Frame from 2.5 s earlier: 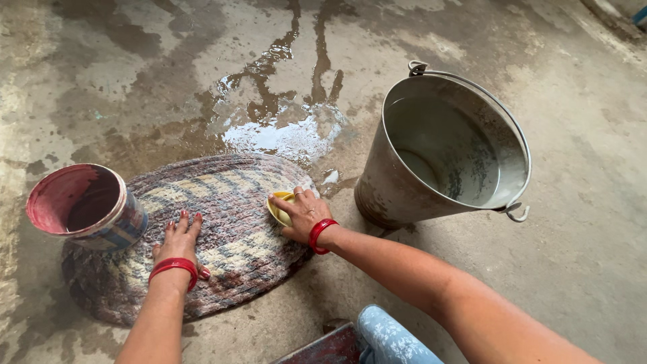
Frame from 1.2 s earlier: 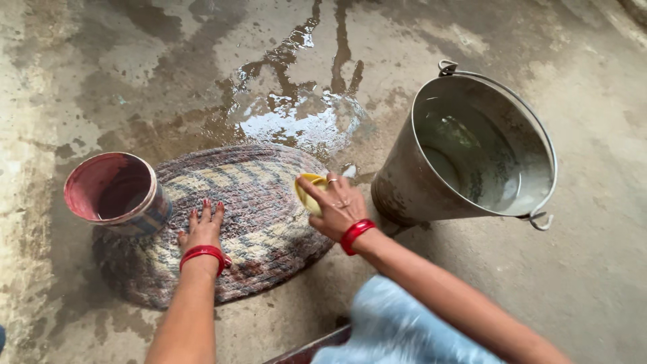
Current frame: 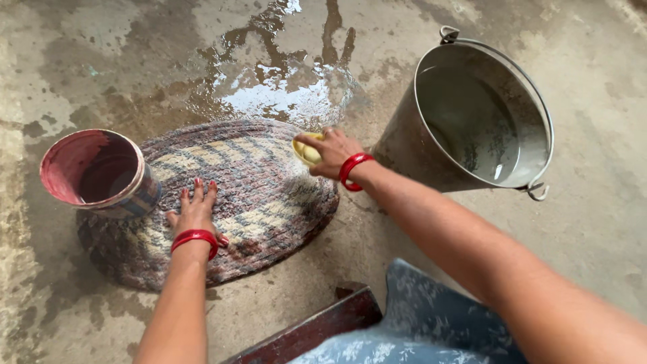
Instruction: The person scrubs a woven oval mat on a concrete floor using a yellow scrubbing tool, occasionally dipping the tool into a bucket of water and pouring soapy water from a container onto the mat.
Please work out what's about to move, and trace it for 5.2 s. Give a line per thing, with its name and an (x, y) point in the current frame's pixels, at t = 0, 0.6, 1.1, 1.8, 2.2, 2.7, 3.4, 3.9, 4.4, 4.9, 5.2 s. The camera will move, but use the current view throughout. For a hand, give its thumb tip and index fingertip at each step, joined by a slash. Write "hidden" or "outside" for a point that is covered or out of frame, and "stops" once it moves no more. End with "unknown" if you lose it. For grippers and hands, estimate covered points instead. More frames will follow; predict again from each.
yellow scrub brush: (308, 149) (260, 179) (230, 190) (270, 167) (224, 200) (243, 190) (272, 178) (308, 158) (308, 161) (273, 184) (267, 185)
left hand: (225, 244)/(215, 180) (219, 235)/(206, 179) (236, 243)/(193, 188) (234, 249)/(183, 186) (228, 244)/(185, 181) (233, 246)/(184, 184) (234, 245)/(182, 183) (230, 244)/(177, 181) (232, 245)/(180, 182) stops
right hand: (314, 171)/(298, 138) (253, 187)/(251, 176) (224, 178)/(227, 170) (255, 164)/(264, 163) (226, 212)/(217, 181) (233, 193)/(238, 181) (264, 185)/(265, 172) (290, 164)/(299, 137) (303, 161)/(302, 149) (261, 198)/(269, 182) (259, 194)/(273, 182)

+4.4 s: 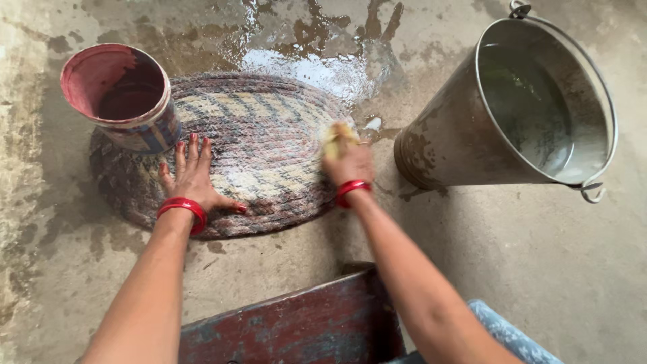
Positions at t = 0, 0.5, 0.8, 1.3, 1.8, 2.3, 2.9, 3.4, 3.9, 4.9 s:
yellow scrub brush: (339, 142) (298, 158) (291, 158) (332, 138) (335, 135) (306, 144) (275, 147) (277, 144) (274, 144) (253, 146)
plastic tub with red interior: (121, 98) (121, 98) (121, 98) (121, 98) (121, 98) (121, 98) (121, 98) (186, 109) (180, 103) (148, 95)
left hand: (244, 212)/(203, 138) (242, 213)/(202, 139) (243, 214)/(202, 142) (244, 214)/(202, 139) (244, 212)/(202, 138) (246, 214)/(205, 139) (192, 145)/(147, 152) (140, 120)/(130, 66) (143, 110)/(145, 76) (222, 169)/(217, 141)
right hand: (334, 140)/(334, 128) (284, 169)/(295, 155) (281, 165)/(297, 157) (321, 141)/(334, 112) (327, 143)/(330, 118) (297, 154)/(308, 141) (267, 170)/(272, 126) (269, 167)/(274, 124) (266, 168)/(271, 123) (247, 170)/(251, 127)

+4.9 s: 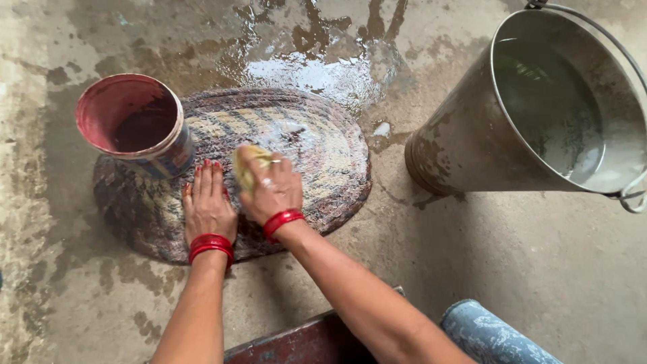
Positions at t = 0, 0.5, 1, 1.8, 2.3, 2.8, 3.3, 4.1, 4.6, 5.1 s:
yellow scrub brush: (252, 167) (289, 135) (307, 119) (258, 163) (290, 183) (324, 148) (347, 142) (297, 212) (294, 206) (307, 198)
right hand: (248, 192)/(249, 146) (285, 138)/(285, 131) (297, 123)/(301, 102) (248, 186)/(252, 161) (294, 205)/(279, 171) (315, 160)/(311, 132) (342, 162)/(329, 122) (305, 227)/(291, 195) (305, 219)/(289, 191) (332, 172)/(317, 171)

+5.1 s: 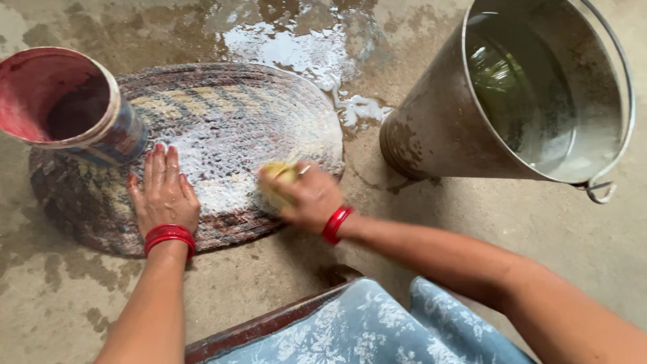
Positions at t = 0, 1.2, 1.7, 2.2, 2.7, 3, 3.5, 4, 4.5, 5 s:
yellow scrub brush: (279, 184) (257, 194) (241, 206) (250, 193) (273, 179) (305, 161) (279, 185) (245, 199) (246, 193) (259, 178)
right hand: (304, 157)/(290, 156) (269, 205)/(242, 183) (258, 218)/(226, 193) (259, 210)/(234, 183) (272, 196)/(253, 166) (299, 183)/(290, 153) (281, 197)/(268, 170) (256, 206)/(234, 181) (251, 203)/(230, 175) (259, 193)/(243, 168)

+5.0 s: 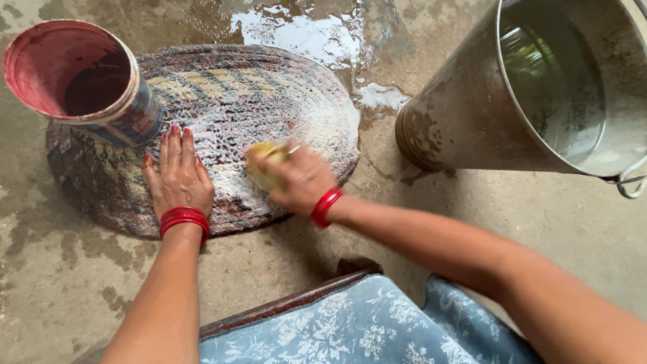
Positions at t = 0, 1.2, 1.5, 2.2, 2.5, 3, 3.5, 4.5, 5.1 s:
yellow scrub brush: (268, 164) (282, 156) (306, 133) (325, 113) (243, 182) (263, 173) (288, 139) (335, 115) (339, 113)
right hand: (267, 179)/(251, 153) (277, 167)/(272, 150) (292, 139)/(296, 133) (312, 132)/(292, 102) (247, 188)/(229, 160) (263, 188)/(245, 158) (281, 153)/(280, 135) (313, 123)/(314, 92) (319, 114)/(322, 106)

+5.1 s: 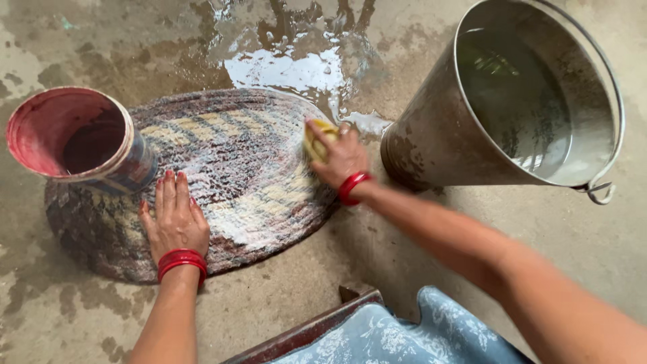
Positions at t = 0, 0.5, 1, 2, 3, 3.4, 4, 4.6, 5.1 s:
yellow scrub brush: (319, 141) (323, 142) (223, 135) (218, 152) (282, 120) (301, 14) (314, 212) (250, 147) (321, 115)
plastic tub with red interior: (80, 141) (80, 141) (107, 165) outside stops
woven oval mat: (194, 184) (194, 184) (194, 184) (194, 184) (216, 186) (196, 71) (206, 159) (198, 159) (198, 159)
left hand: (191, 201)/(179, 171) (192, 206)/(186, 189) (135, 180)/(125, 146) (14, 169)/outside (143, 132)/(133, 115) (61, 15)/(65, 10) (145, 233)/(158, 223) (162, 193)/(135, 176) (148, 186)/(119, 159)
right hand: (300, 144)/(303, 135) (312, 160)/(313, 126) (211, 144)/(221, 100) (206, 170)/(204, 122) (286, 136)/(271, 103) (306, 55)/outside (333, 224)/(309, 192) (234, 167)/(252, 138) (296, 120)/(310, 106)

